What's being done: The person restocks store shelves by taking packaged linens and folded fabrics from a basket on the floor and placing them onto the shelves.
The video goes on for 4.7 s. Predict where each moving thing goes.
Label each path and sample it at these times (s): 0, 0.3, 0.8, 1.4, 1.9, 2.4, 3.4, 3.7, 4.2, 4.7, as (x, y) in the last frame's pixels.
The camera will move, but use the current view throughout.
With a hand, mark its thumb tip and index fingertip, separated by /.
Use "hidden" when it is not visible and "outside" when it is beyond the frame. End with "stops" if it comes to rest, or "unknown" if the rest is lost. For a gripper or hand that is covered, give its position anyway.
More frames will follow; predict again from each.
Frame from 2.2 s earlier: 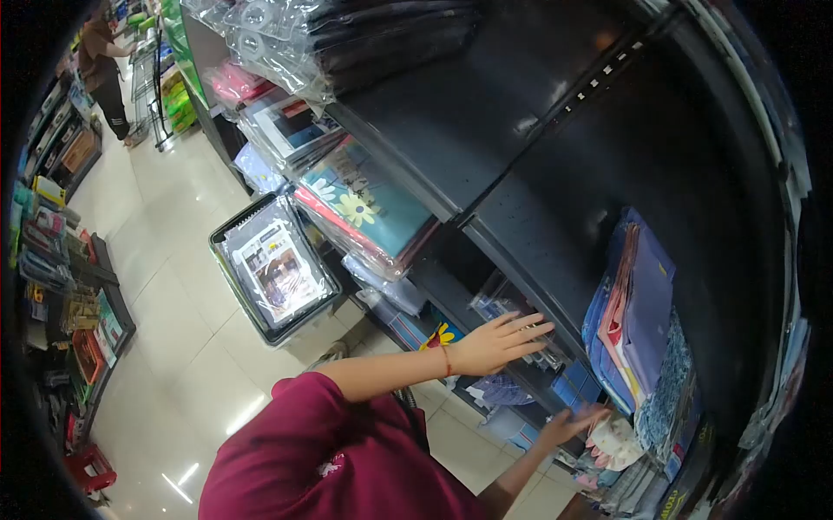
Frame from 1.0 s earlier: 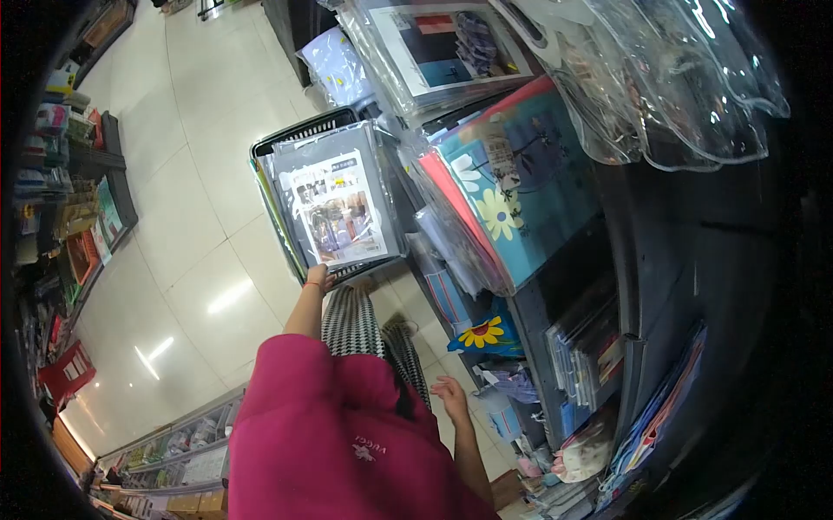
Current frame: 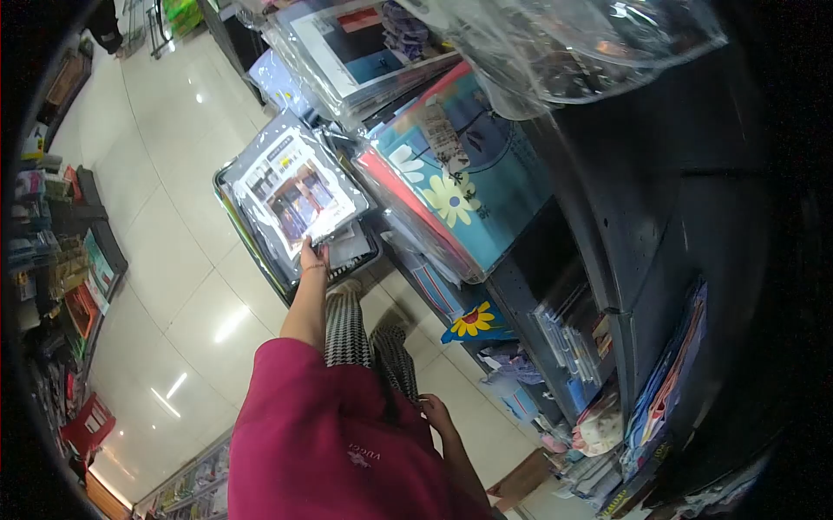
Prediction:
gray packaged bed curtain with photo label: (294, 192) (313, 224) (439, 384) (446, 473) (630, 367) (658, 287) (662, 234) stops
left hand: (305, 235)/(310, 235) (300, 269)/(308, 266) (396, 386)/(383, 392) (421, 475)/(412, 468) (525, 439)/(514, 441) (560, 400)/(574, 349) (597, 339)/(672, 329) (637, 433)/(660, 439) (570, 458)/(601, 443) (554, 453)/(581, 439)
right hand: (421, 403)/(419, 398) (408, 367)/(407, 360) (444, 382)/(424, 373) (505, 446)/(492, 433) (570, 460)/(571, 436) (612, 429)/(613, 412) (525, 440)/(520, 427) (571, 453)/(571, 441) (636, 468)/(632, 464) (633, 463)/(637, 458)

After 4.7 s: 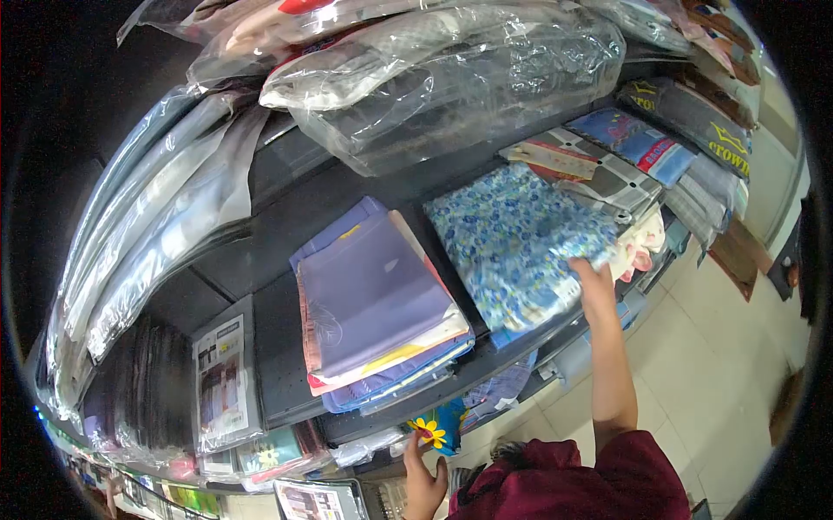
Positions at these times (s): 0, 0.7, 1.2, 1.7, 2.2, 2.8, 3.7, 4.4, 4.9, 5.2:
folded blue floral fabric: (518, 247) (557, 338) (584, 370) (522, 310) (360, 289) (360, 292) (361, 296) (352, 296) stops
left hand: (442, 461)/(417, 434) (534, 399)/(529, 375) (527, 457)/(566, 419) (450, 416)/(426, 359) (297, 335)/(295, 317) (296, 333)/(299, 319) (294, 338)/(301, 322) (260, 431)/(268, 420) unknown
right hand: (575, 261)/(579, 242) (660, 379)/(619, 367) (543, 385)/(543, 369) (555, 288)/(542, 282) (399, 239)/(398, 240) (401, 231)/(401, 234) (400, 234)/(400, 238) (417, 215)/(412, 209) (463, 208)/(455, 189) (374, 410)/(377, 368)

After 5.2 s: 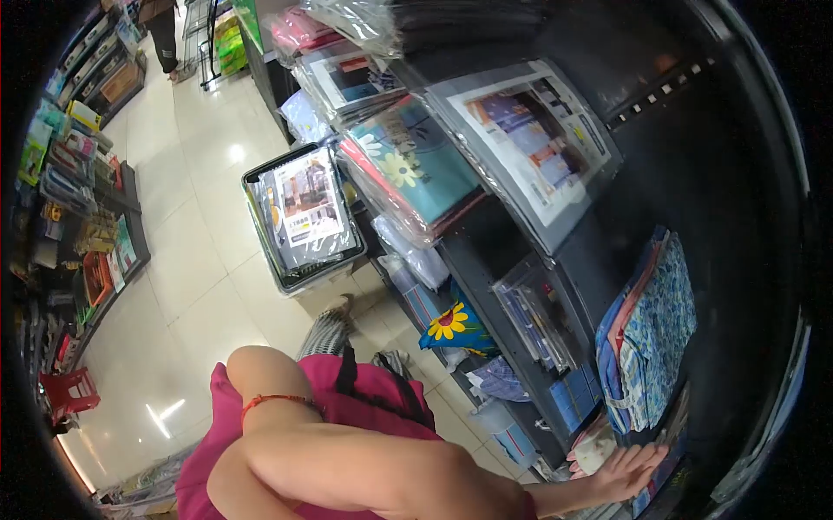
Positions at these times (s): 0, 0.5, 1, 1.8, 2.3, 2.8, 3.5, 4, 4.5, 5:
gray packaged bed curtain with yellow cartoon print: (305, 205) (305, 205) (302, 203) (259, 187) (486, 194) (494, 203) (524, 142) (539, 131) stops
gray packaged bed curtain with paw print: hidden hidden hidden (292, 197) (292, 197) (292, 197) (292, 197) (292, 197) (292, 197) (313, 217)
left hand: outside (111, 183)/(132, 161) (225, 276)/(229, 273) (240, 236)/(244, 233) (357, 183)/(378, 159) (335, 219)/(344, 233) (330, 248)/(356, 238) (313, 248)/(333, 244) (303, 252)/(307, 248) (259, 293)/(260, 289)
right hand: (656, 462)/(663, 438) (403, 253)/(393, 247) (339, 216)/(350, 210) (295, 227)/(302, 222) (529, 320)/(548, 310) (450, 351)/(446, 321) (478, 237)/(478, 205) (451, 247)/(441, 233) (344, 260)/(336, 260) (321, 247)/(331, 246)

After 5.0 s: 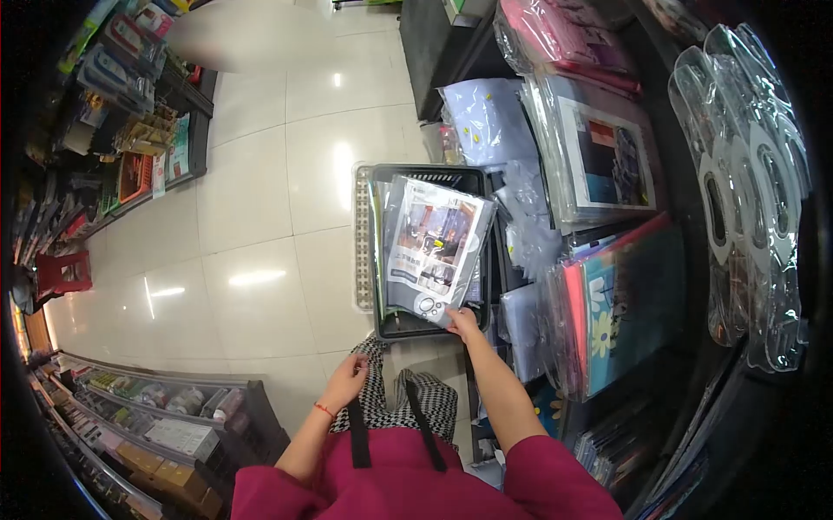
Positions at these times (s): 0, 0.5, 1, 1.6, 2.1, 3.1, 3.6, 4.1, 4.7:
gray packaged bed curtain with paw print: (436, 250) (456, 321) (490, 372) (643, 421) (649, 439) (717, 411) stops
green and white packaged bed curtain: hidden (427, 247) (427, 247) (427, 247) (427, 247) (427, 247) (427, 247) (409, 252) (520, 457)
left hand: (365, 368)/(365, 358) (393, 342)/(396, 339) (468, 411)/(481, 392) (659, 476)/(672, 429) outside (471, 436)/(479, 424) (382, 377)/(383, 361) (371, 377)/(372, 365) (411, 358)/(420, 369)
right hand: (444, 312)/(452, 308) (498, 381)/(494, 345) outside outside outside (568, 492)/(564, 462) (437, 315)/(440, 308) (415, 307)/(420, 308) (491, 469)/(492, 451)

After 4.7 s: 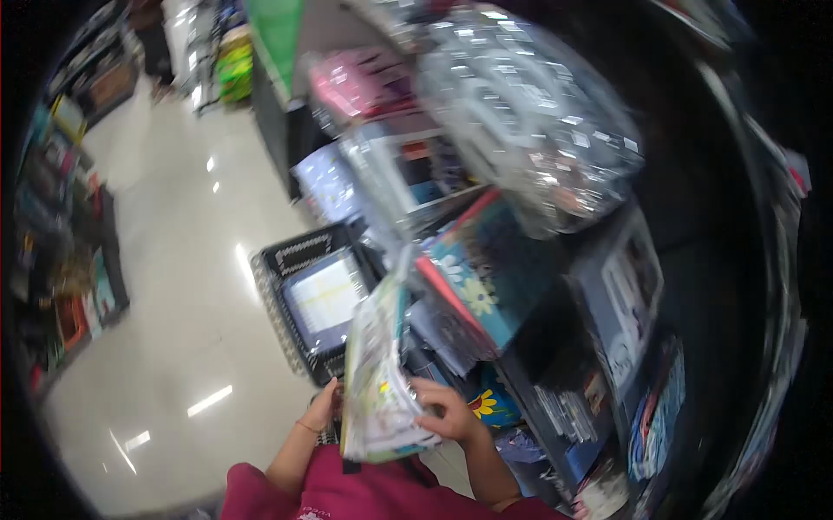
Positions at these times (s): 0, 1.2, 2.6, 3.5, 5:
green and white packaged bed curtain: (381, 370) (590, 427) (612, 354) (637, 304) (626, 299)
left hand: (336, 380)/(351, 389) (466, 475)/(492, 425) (491, 394)/(507, 341) (464, 414)/(479, 400) (448, 400)/(458, 393)
right hand: (416, 420)/(409, 407) (573, 496)/(570, 477) (573, 460)/(569, 435) (651, 351)/(657, 341) (657, 374)/(664, 364)

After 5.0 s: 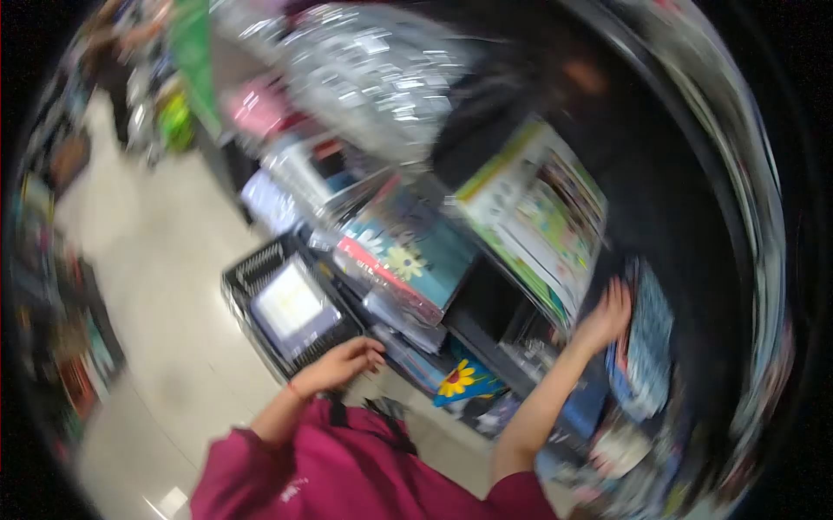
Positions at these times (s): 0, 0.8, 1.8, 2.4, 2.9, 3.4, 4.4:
folded blue floral fabric: (649, 335) (649, 335) (649, 335) (649, 335) (649, 335) (655, 349) (669, 395)
stack of folded purple and pink fabrics: (621, 344) (621, 344) (621, 344) (621, 344) (621, 344) (612, 378) (640, 425)
purple-gray patterned packaged linen: (294, 305) (284, 304) (355, 350) (457, 413) (439, 401) (465, 407) (558, 366)
left hand: (371, 358)/(383, 350) (268, 416)/(258, 406) (297, 348)/(316, 355) (376, 352)/(376, 368) (403, 363)/(400, 364) (452, 395)/(437, 383) (615, 415)/(601, 392)
right hand: (610, 295)/(617, 283) (331, 319)/(339, 306) (419, 383)/(410, 367) (539, 472)/(548, 464) (650, 363)/(662, 351) (615, 324)/(614, 304) (646, 370)/(647, 358)

